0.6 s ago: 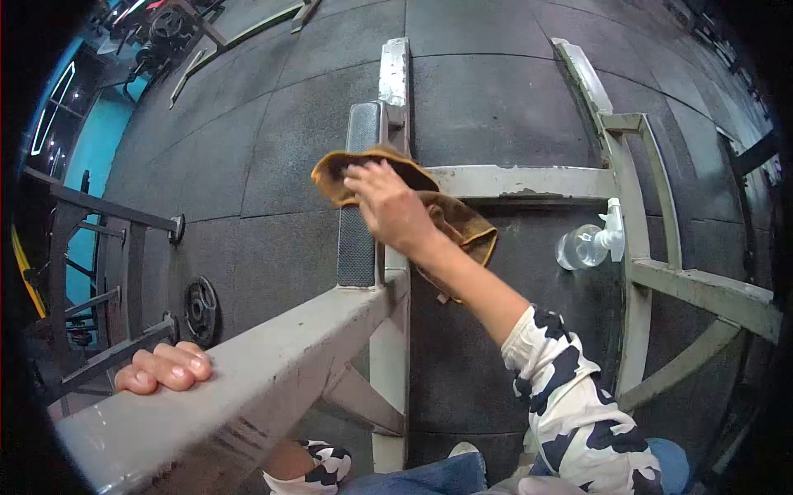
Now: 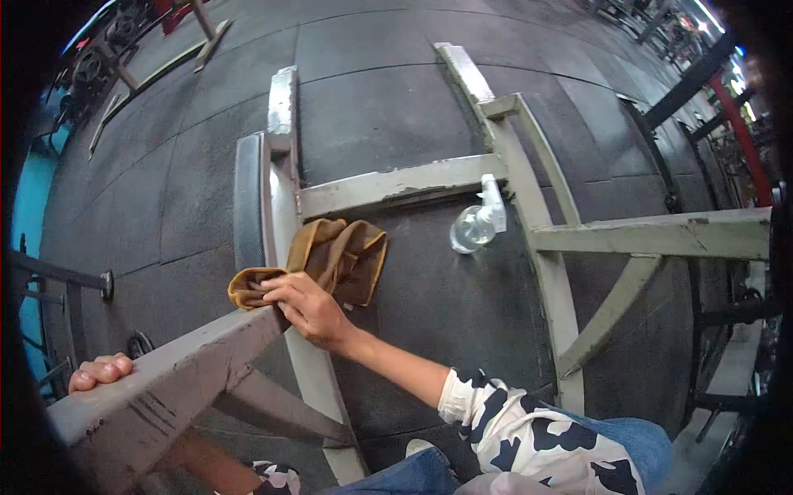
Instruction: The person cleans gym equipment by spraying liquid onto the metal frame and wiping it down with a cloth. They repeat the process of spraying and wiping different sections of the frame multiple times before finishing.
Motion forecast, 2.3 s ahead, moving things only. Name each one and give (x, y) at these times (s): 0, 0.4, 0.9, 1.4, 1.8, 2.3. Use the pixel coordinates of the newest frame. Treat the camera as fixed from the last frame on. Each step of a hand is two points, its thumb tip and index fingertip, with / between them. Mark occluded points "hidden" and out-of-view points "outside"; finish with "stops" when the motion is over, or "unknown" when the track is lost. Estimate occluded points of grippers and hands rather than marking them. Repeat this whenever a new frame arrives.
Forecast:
brown cloth with yellow trim: (322, 262) (366, 288) (392, 298) stops
clear spray bottle with white trigger: (477, 223) (477, 223) (477, 223) (477, 223) (479, 222) (519, 347)
left hand: (101, 449)/(94, 376) (91, 430)/(93, 369) (95, 402)/(93, 368) (102, 429)/(72, 366) (104, 457)/(92, 370) (89, 376)/(95, 333)
right hand: (284, 306)/(273, 299) (394, 311)/(392, 307) (493, 238)/(519, 231) (468, 220)/(487, 198) (471, 210)/(486, 198) (516, 362)/(520, 327)

